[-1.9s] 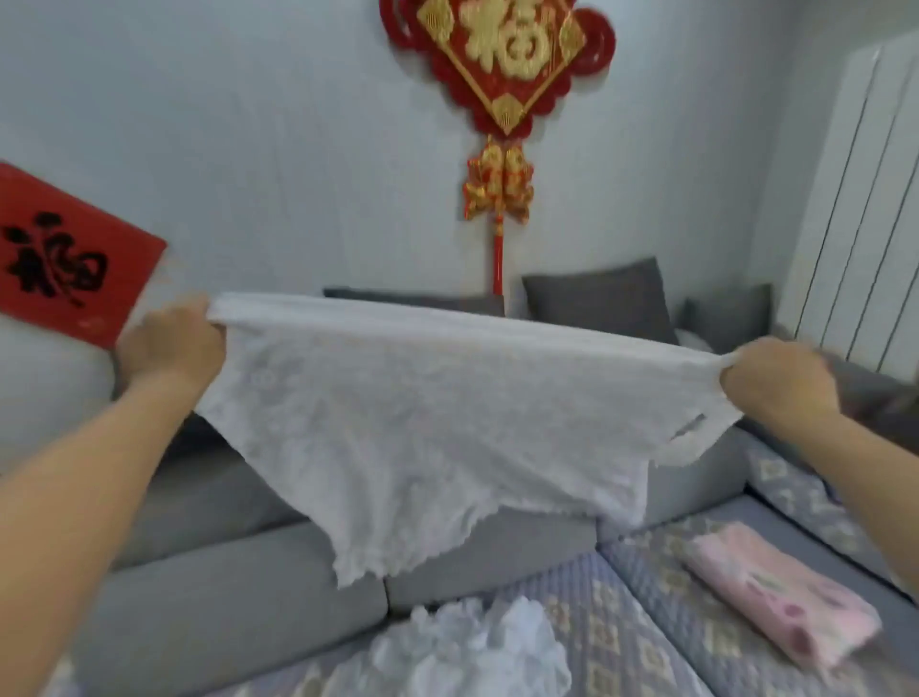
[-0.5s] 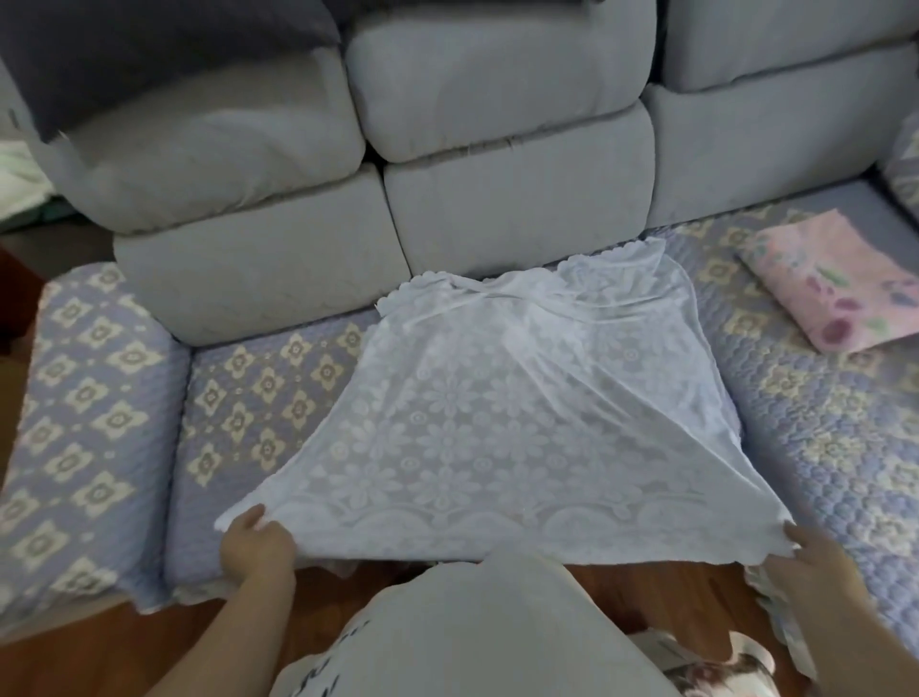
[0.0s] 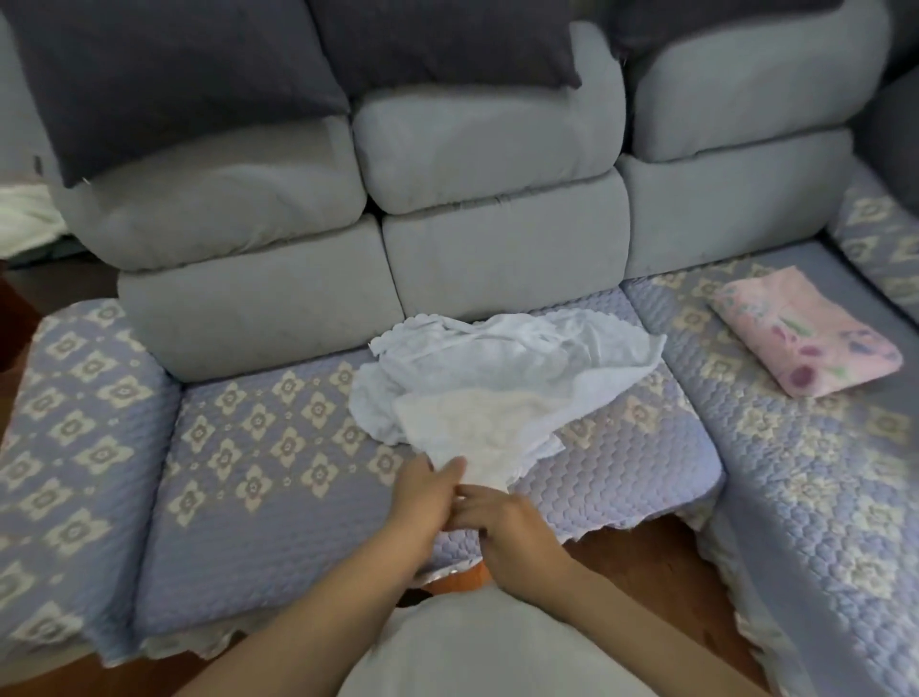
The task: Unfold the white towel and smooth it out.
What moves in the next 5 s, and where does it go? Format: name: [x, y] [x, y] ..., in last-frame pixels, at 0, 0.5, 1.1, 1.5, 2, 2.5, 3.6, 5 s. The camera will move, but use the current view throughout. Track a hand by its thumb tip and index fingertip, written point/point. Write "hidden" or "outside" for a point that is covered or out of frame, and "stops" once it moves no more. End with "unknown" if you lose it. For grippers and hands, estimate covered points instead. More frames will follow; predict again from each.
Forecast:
white floral-embossed towel: [495, 395] [508, 403] [504, 412] [502, 416] [504, 440] [525, 438] [511, 406] [502, 402]
left hand: [462, 452]/[463, 461] [487, 511]/[512, 469] [480, 528]/[497, 502] [475, 527]/[483, 485] [439, 484]/[460, 472] [481, 465]/[475, 435] [495, 483]/[511, 484] [504, 471]/[491, 484]
right hand: [488, 532]/[443, 530] [491, 473]/[491, 470] [525, 454]/[518, 437] [517, 468]/[525, 438] [594, 484]/[580, 471] [602, 395]/[604, 395] [504, 484]/[500, 480] [503, 472]/[505, 468]

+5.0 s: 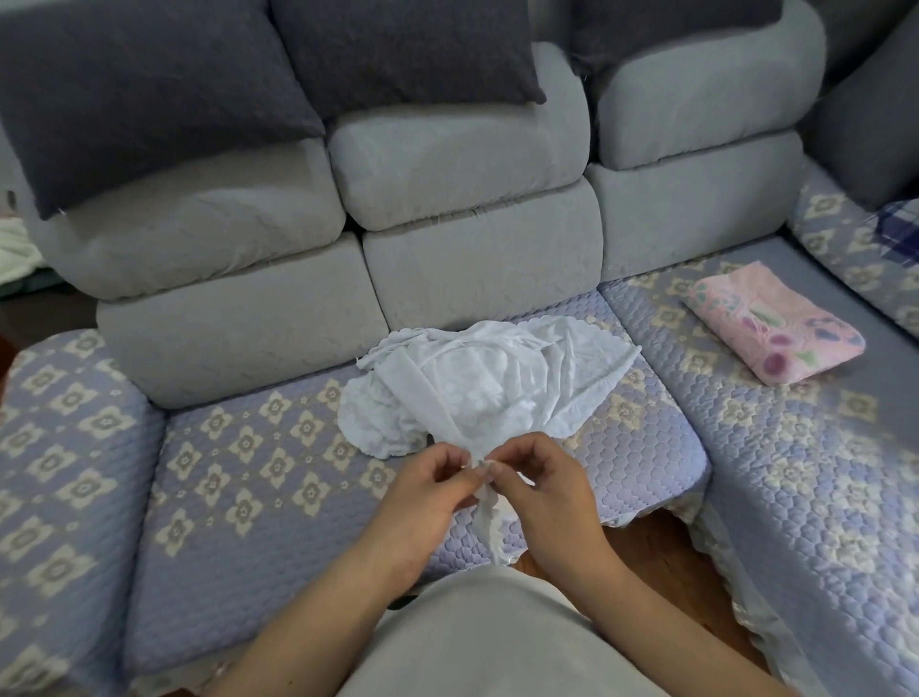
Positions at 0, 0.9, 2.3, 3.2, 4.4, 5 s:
white floral-embossed towel: [485, 400] [496, 433] [475, 378] [429, 415] [399, 406] [387, 410]
left hand: [491, 465]/[480, 479] [474, 469]/[477, 477] [436, 438]/[442, 441] [367, 492]/[365, 504] [289, 385]/[292, 393] [287, 384]/[297, 376]
right hand: [490, 466]/[492, 463] [547, 442]/[553, 438] [437, 500]/[417, 491] [479, 478]/[492, 477] [521, 482]/[526, 480] [483, 472]/[487, 461]

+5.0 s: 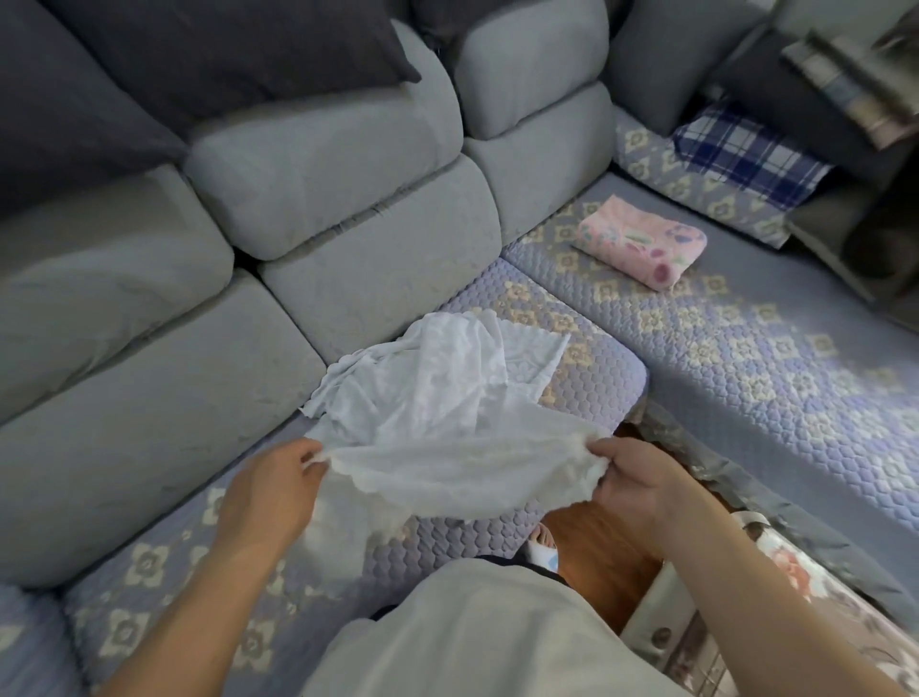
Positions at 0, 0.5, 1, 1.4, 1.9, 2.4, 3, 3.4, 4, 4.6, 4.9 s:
white floral-embossed towel: [452, 438] [437, 411] [427, 412] [435, 417] [450, 459] [436, 442] [415, 450] [407, 485] [373, 471] [402, 449] [417, 452]
left hand: [322, 464]/[323, 450] [451, 473]/[426, 493] [414, 493]/[441, 495] [428, 485]/[424, 469] [374, 534]/[366, 491] [403, 476]/[404, 480] [338, 504]/[343, 502] [231, 680]/outside [341, 523]/[372, 517] [401, 515]/[409, 527] [375, 492]/[389, 486]
right hand: [580, 452]/[567, 441] [492, 456]/[472, 414] [484, 392]/[461, 417] [475, 444]/[464, 436] [628, 351]/[609, 364] [474, 416]/[469, 422] [468, 436]/[467, 453] [521, 451]/[511, 481] [396, 462]/[397, 466] [399, 553]/[395, 560] [485, 509]/[460, 466]

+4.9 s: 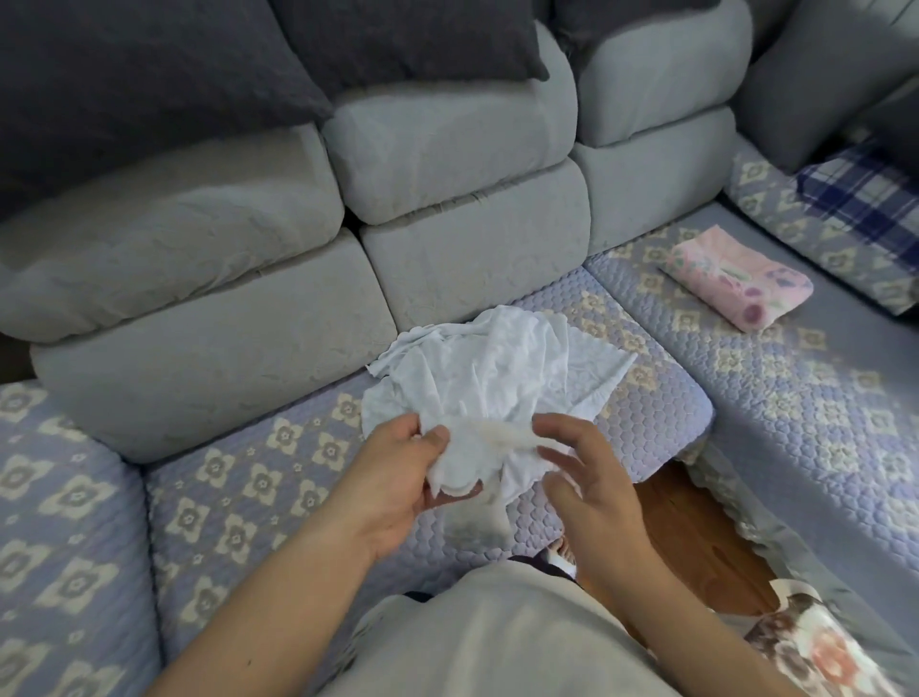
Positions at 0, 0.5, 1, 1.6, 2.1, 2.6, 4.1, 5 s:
white floral-embossed towel: [491, 407] [525, 406] [533, 396] [556, 369] [563, 395] [560, 409] [518, 333] [503, 386]
left hand: [446, 433]/[459, 432] [494, 326]/[537, 337] [473, 345]/[548, 293] [562, 217]/[521, 258] [550, 294]/[572, 278] [549, 302]/[570, 317] [462, 160]/[471, 171] [433, 311]/[445, 311]
right hand: [544, 472]/[531, 426] [514, 417]/[546, 361] [508, 366]/[534, 304] [589, 338]/[587, 321] [581, 363]/[598, 382] [570, 388]/[579, 368] [673, 420]/[675, 411] [716, 434]/[703, 424]

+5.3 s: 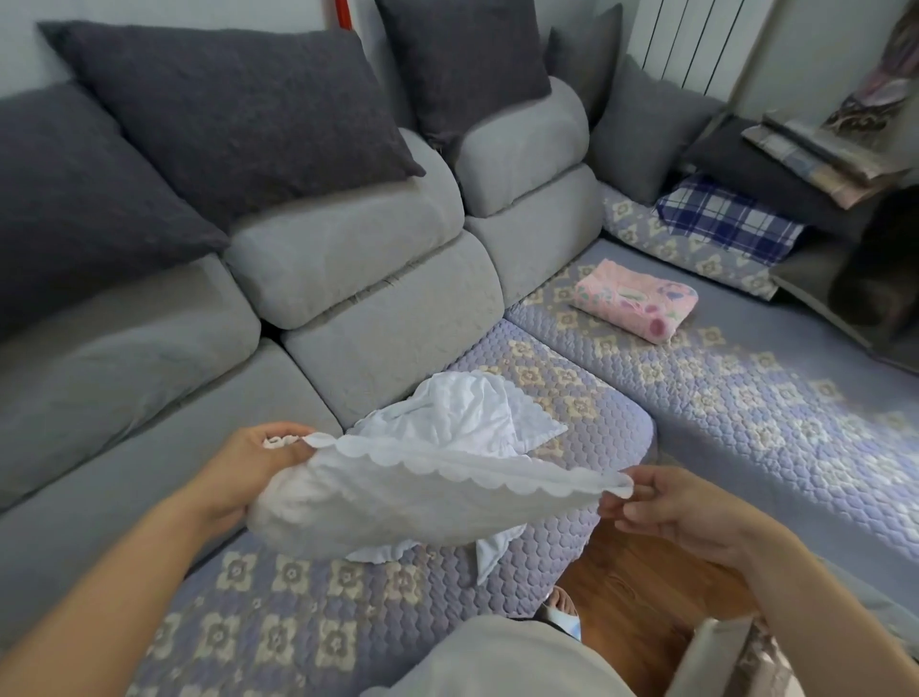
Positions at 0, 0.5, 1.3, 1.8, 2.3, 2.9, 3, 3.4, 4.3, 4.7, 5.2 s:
white floral-embossed towel: [431, 486] [451, 511] outside outside [722, 51] outside outside [482, 296] [426, 466] [474, 427] [473, 421]
left hand: [324, 451]/[326, 446] [343, 548]/[340, 546] unknown
right hand: [618, 515]/[602, 495] [601, 480]/[596, 490] outside unknown

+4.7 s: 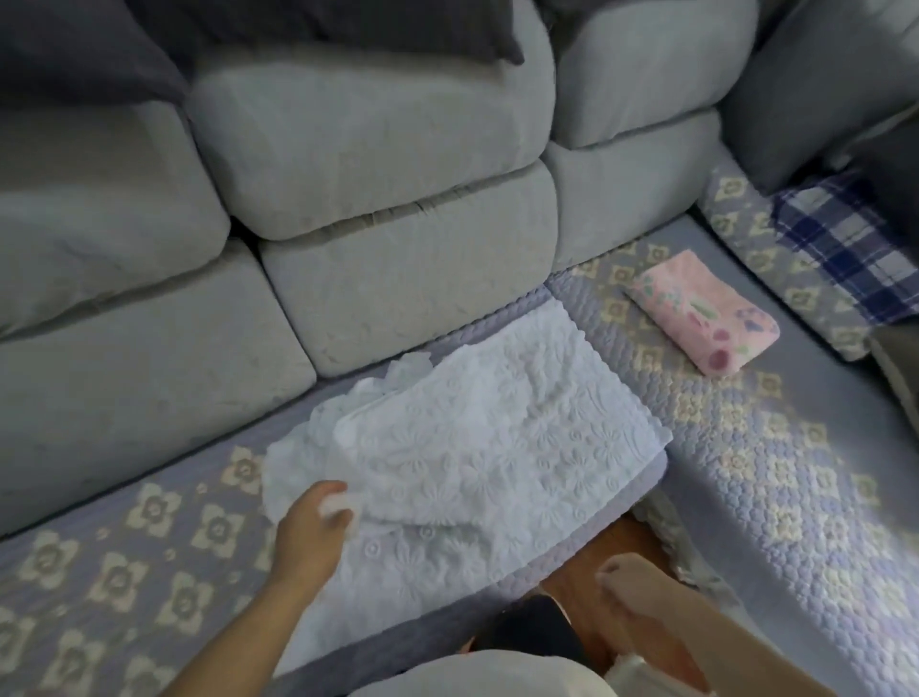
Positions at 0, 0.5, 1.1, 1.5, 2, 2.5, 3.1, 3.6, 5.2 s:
white floral-embossed towel: [481, 467] [479, 441] [442, 468] [436, 462] [432, 458] [431, 456] [430, 455] [498, 428] [530, 463]
left hand: [340, 512]/[347, 491] [176, 534]/[179, 532] [156, 518]/[163, 514] [154, 486]/[167, 484] [139, 482]/[137, 484] [142, 480]/[152, 480] [149, 505]/[150, 498] [425, 399]/[405, 372] [425, 480]/[418, 473]
right hand: [600, 577]/[598, 591] [421, 399]/[411, 395] [376, 403]/[379, 404] [379, 399]/[377, 395] [383, 404]/[378, 408] [381, 403]/[375, 404] [374, 377]/[371, 367] [424, 385]/[431, 386] unknown

